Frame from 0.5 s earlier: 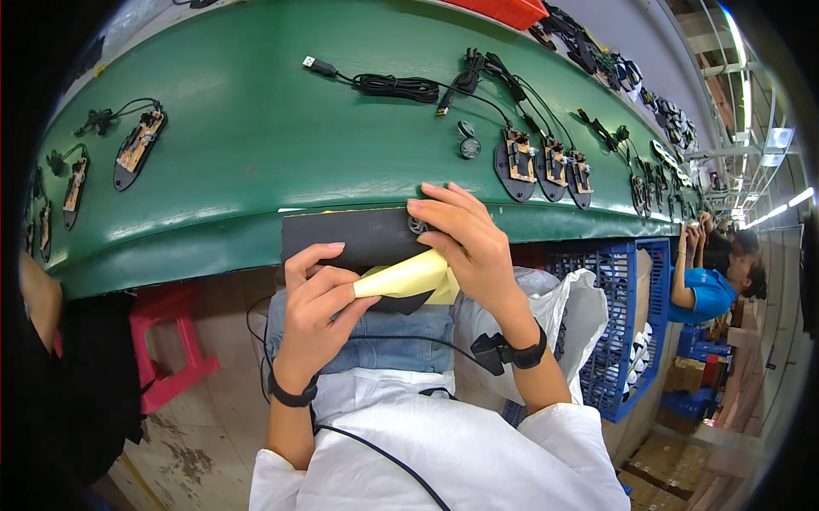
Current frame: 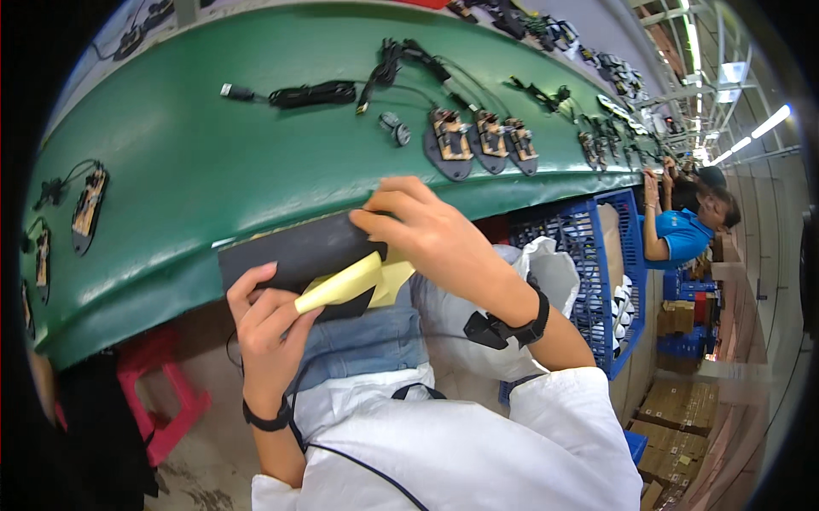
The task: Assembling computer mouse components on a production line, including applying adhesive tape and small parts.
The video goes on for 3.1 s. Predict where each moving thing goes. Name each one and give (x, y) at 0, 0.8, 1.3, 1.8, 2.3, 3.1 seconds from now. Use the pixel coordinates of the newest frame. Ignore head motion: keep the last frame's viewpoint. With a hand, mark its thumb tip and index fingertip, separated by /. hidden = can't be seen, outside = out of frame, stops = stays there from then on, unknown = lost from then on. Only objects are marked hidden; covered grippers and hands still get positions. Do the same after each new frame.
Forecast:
small black scroll wheel: (450, 163) (528, 121) (525, 123) (524, 119) hidden hidden
small black scroll wheel: (401, 134) (401, 134) (401, 134) (401, 134) (453, 126) (514, 121)
right hand: (393, 238)/(365, 212) (527, 125)/(532, 108) (523, 126)/(522, 105) (482, 144)/(481, 126) (349, 252)/(325, 227) (512, 120)/(519, 97)

